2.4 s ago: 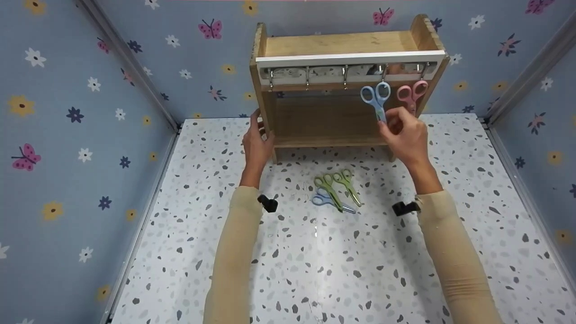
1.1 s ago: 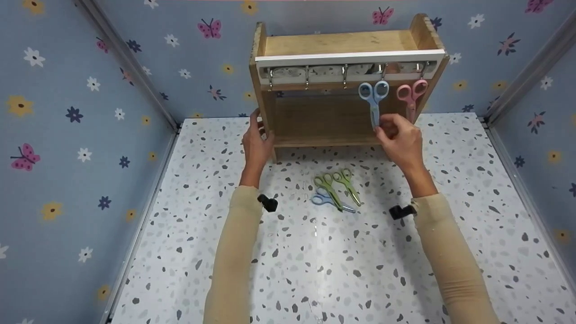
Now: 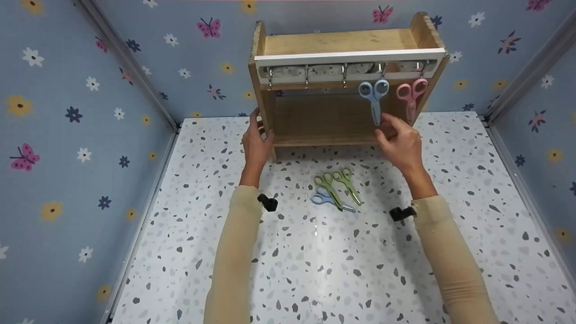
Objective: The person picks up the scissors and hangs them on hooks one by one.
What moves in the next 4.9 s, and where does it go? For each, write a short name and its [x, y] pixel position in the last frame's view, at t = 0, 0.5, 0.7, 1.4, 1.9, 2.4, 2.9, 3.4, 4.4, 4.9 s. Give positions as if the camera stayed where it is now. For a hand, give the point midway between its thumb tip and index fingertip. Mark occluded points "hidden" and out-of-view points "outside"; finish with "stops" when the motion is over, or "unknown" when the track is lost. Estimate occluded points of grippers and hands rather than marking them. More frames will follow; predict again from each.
right hand: [373, 119] [373, 123] [372, 126] [369, 133] [367, 137] [362, 143] [356, 147] [351, 151] [338, 158] [335, 165]

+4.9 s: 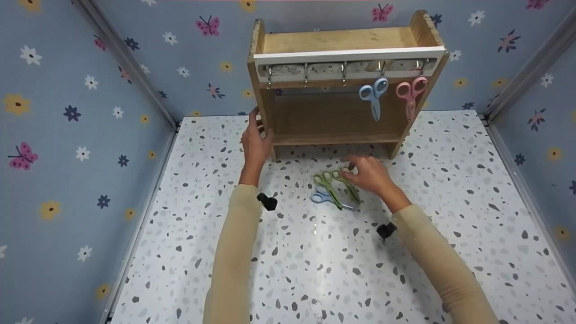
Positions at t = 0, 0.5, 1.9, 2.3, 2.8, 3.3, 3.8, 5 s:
right hand: [334, 164] [331, 169] [325, 184] [324, 186] [324, 187] [325, 187] [326, 187] [331, 189]

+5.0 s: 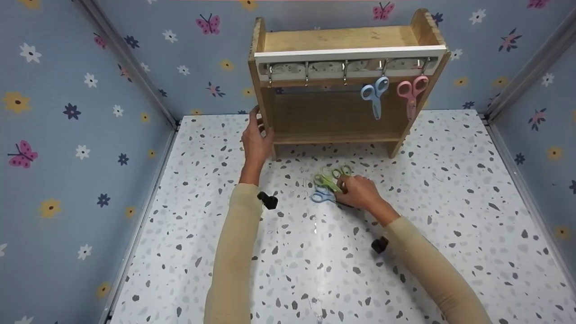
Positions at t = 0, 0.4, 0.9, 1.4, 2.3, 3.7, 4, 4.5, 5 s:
green scissors: [331, 185] [332, 186] [332, 185] [334, 184] [334, 180] [338, 167] [337, 161] [337, 155] [338, 150]
right hand: [332, 188] [332, 188] [332, 188] [333, 187] [333, 184] [338, 171] [339, 165] [340, 160] [340, 154]

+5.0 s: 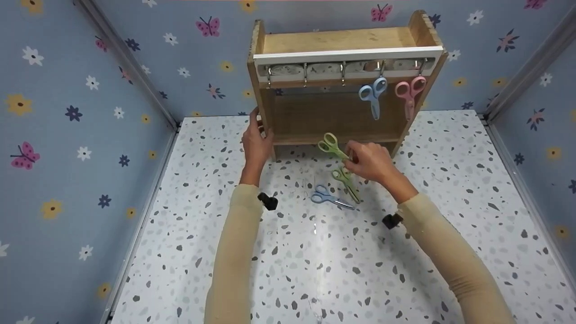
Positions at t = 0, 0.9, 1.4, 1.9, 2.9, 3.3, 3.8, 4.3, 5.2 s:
green scissors: [337, 150] [340, 135] [341, 128] [340, 121] [342, 107] stops
right hand: [339, 155] [343, 140] [346, 134] [345, 128] [346, 115] [345, 114] [343, 112] stops

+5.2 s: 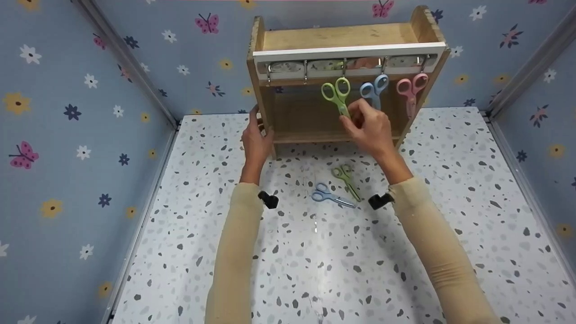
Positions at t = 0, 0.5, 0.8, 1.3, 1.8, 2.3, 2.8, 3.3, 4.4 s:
right hand: [340, 111] [339, 112] [339, 114] [338, 116] [337, 118] [336, 118] [338, 118] [340, 122] [343, 139]

